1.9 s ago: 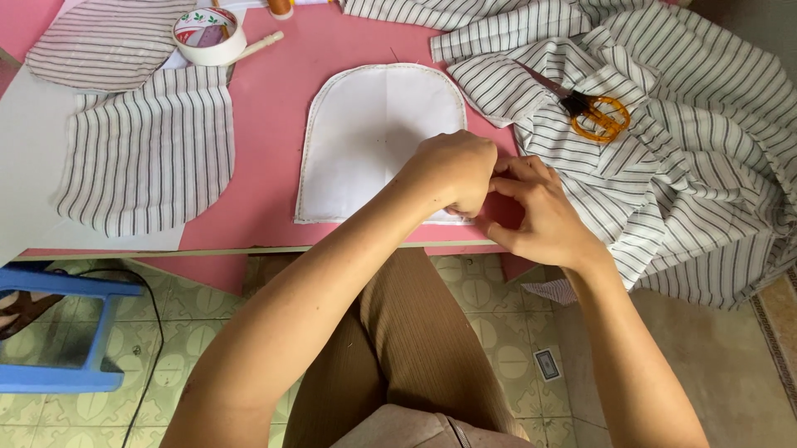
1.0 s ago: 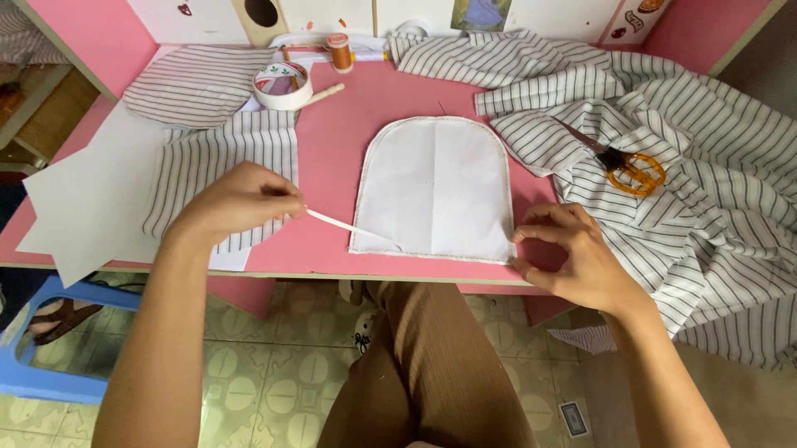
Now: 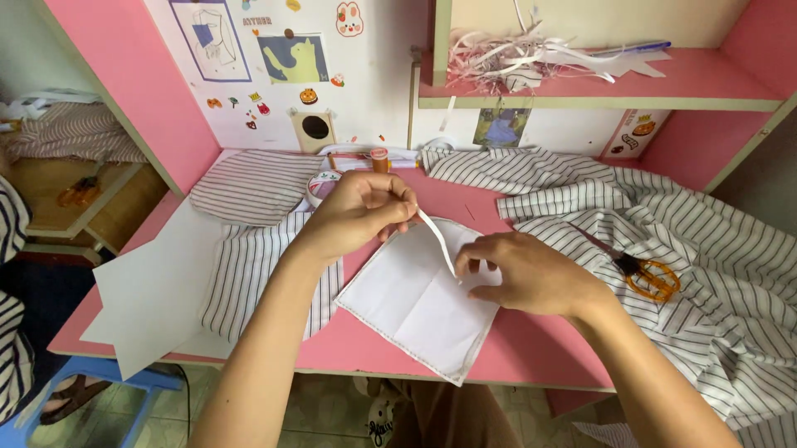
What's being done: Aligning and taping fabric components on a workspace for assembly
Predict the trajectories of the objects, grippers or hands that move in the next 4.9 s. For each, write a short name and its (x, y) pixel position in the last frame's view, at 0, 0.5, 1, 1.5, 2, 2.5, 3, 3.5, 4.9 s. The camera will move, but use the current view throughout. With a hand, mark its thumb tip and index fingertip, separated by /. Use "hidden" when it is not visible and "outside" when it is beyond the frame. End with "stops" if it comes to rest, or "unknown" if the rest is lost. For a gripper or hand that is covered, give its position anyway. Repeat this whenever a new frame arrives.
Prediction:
white arch-shaped panel: (423, 299) (429, 286) (429, 286) (422, 295) (444, 317) (464, 338) stops
white tape backing strip: (440, 243) (491, 93) hidden hidden hidden hidden hidden hidden hidden
striped arch-shaped fabric piece: (255, 276) (255, 276) (255, 276) (255, 276) (276, 260) (267, 309) (460, 217) (527, 236) (453, 303)
left hand: (412, 213)/(417, 208) (422, 159)/(427, 147) (240, 187)/(251, 183) (238, 284)/(229, 265) (260, 317)/(261, 310) (293, 176)/(310, 173) (438, 154)/(423, 177) (443, 268)/(448, 241) (392, 268)/(391, 269)
right hand: (470, 299)/(464, 276) (485, 120)/(478, 121) outside (404, 312)/(396, 298) (429, 322)/(415, 314) (369, 233)/(377, 148) (527, 143)/(523, 155) (586, 148)/(587, 168) (507, 251)/(504, 246)

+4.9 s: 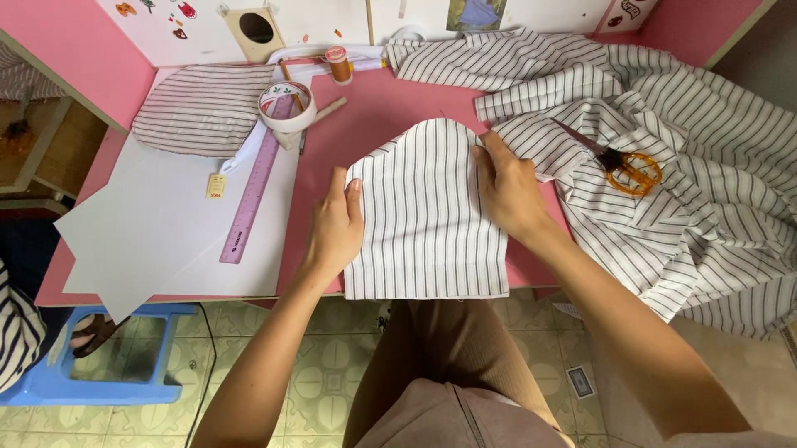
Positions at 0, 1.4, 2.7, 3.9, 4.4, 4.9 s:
left hand: (355, 185)/(357, 186) (370, 195)/(364, 195) (357, 183)/(355, 175) (418, 185)/(413, 144) (411, 173)/(399, 134) (418, 178)/(399, 136)
right hand: (477, 154)/(475, 149) (467, 169)/(469, 162) (406, 191)/(407, 165) (399, 198)/(419, 161) (383, 194)/(407, 146) (434, 180)/(465, 140)

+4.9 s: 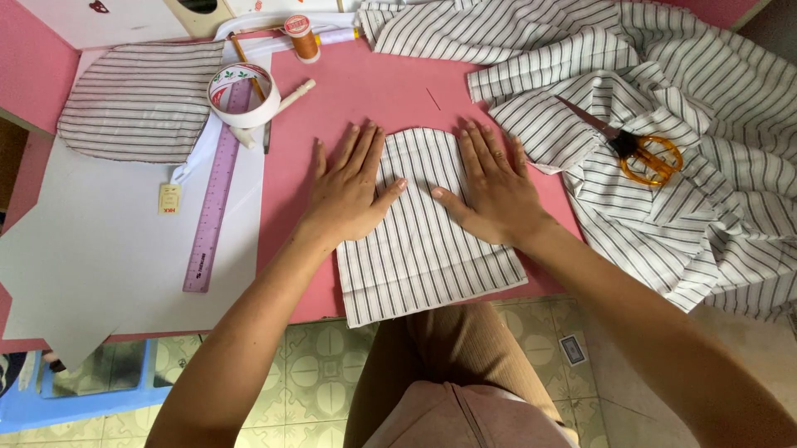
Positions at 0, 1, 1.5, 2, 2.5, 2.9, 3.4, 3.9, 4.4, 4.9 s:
left hand: (406, 183)/(381, 132) (498, 305)/(523, 253) (515, 294)/(511, 278) (517, 292)/(508, 289) (482, 310)/(500, 291) (494, 298)/(502, 293) (512, 320)/(514, 310) (463, 313)/(470, 308) (445, 310)/(457, 305) (453, 314)/(461, 334)
right hand: (426, 189)/(460, 134) (385, 144)/(364, 114) (387, 146)/(368, 114) (390, 144)/(373, 115) (392, 145)/(373, 118) (393, 144)/(374, 118) (393, 147)/(375, 120) (412, 162)/(394, 146) (399, 197)/(386, 162) (402, 193)/(389, 160)

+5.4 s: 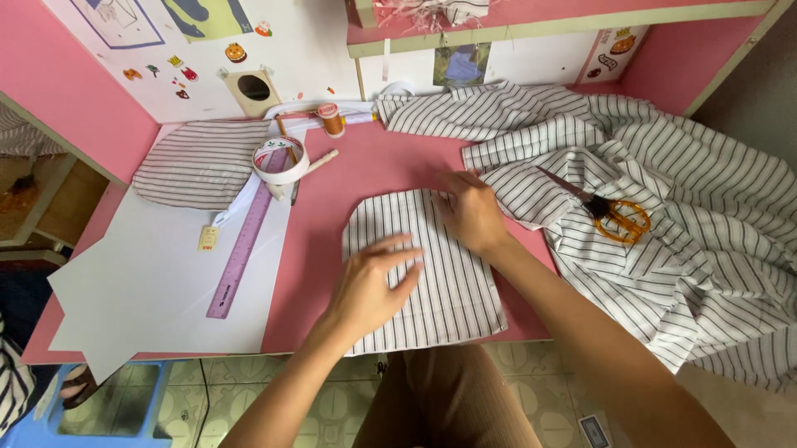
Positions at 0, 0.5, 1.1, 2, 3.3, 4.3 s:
left hand: (417, 268)/(422, 255) (386, 212)/(382, 190) (343, 191)/(349, 174) (386, 197)/(385, 192) (438, 200)/(440, 192) (449, 194)/(447, 196)
right hand: (434, 197)/(434, 182) (445, 170)/(438, 153) (401, 142)/(391, 137) (446, 202)/(446, 186) (445, 210)/(447, 196) (460, 183)/(457, 171)

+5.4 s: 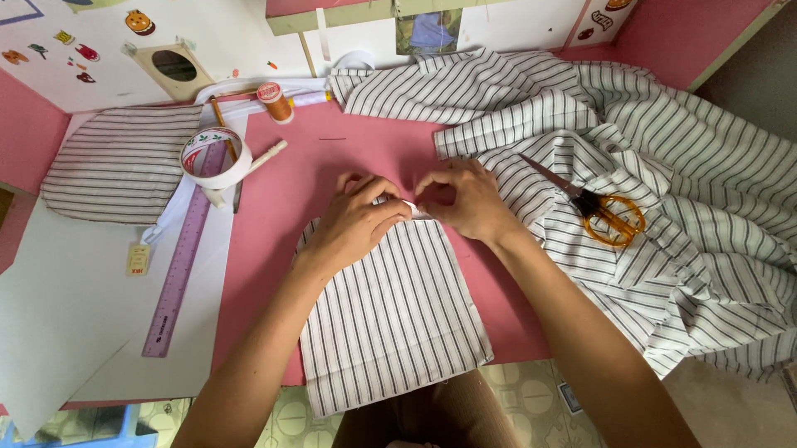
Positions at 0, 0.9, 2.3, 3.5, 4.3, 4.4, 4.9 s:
white arch-shaped panel: hidden (405, 230) (369, 295) (366, 299) outside stops
striped arch-shaped fabric piece: (392, 306) (390, 324) outside outside (359, 433) (341, 437) (279, 442)
left hand: (404, 217)/(402, 215) (377, 258)/(373, 261) outside outside (375, 401)/(379, 370) (378, 430)/(360, 337) (196, 389)/(126, 441)
right hand: (420, 211)/(417, 189) (422, 215)/(408, 206) (381, 254)/(396, 213) (390, 248)/(410, 182) (376, 366)/(331, 274) (368, 371)/(329, 301) (354, 384)/(327, 357)

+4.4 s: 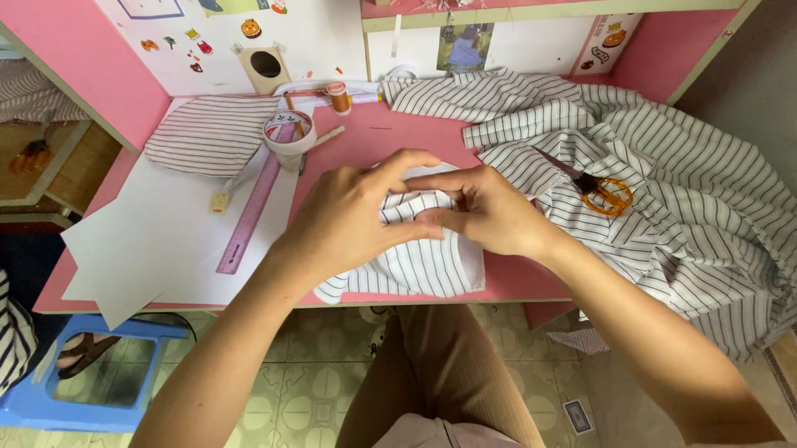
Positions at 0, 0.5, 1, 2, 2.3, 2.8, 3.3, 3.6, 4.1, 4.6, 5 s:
striped arch-shaped fabric piece: (408, 255) (366, 256) (392, 233) (410, 240) (415, 236) (413, 225) stops
left hand: (440, 228)/(437, 162) (317, 214)/(272, 237) (344, 186)/(341, 206) (365, 177)/(366, 175) (374, 173)/(373, 175) (380, 161)/(378, 165) (382, 161)/(381, 163) (384, 160)/(384, 162) (386, 162)/(382, 161) (384, 164)/(382, 169) (381, 168)/(379, 169)
right hand: (425, 228)/(404, 173) (421, 218)/(405, 199) (437, 163)/(430, 161) (421, 161)/(419, 161) (427, 157)/(426, 159) (433, 152)/(431, 151) stops

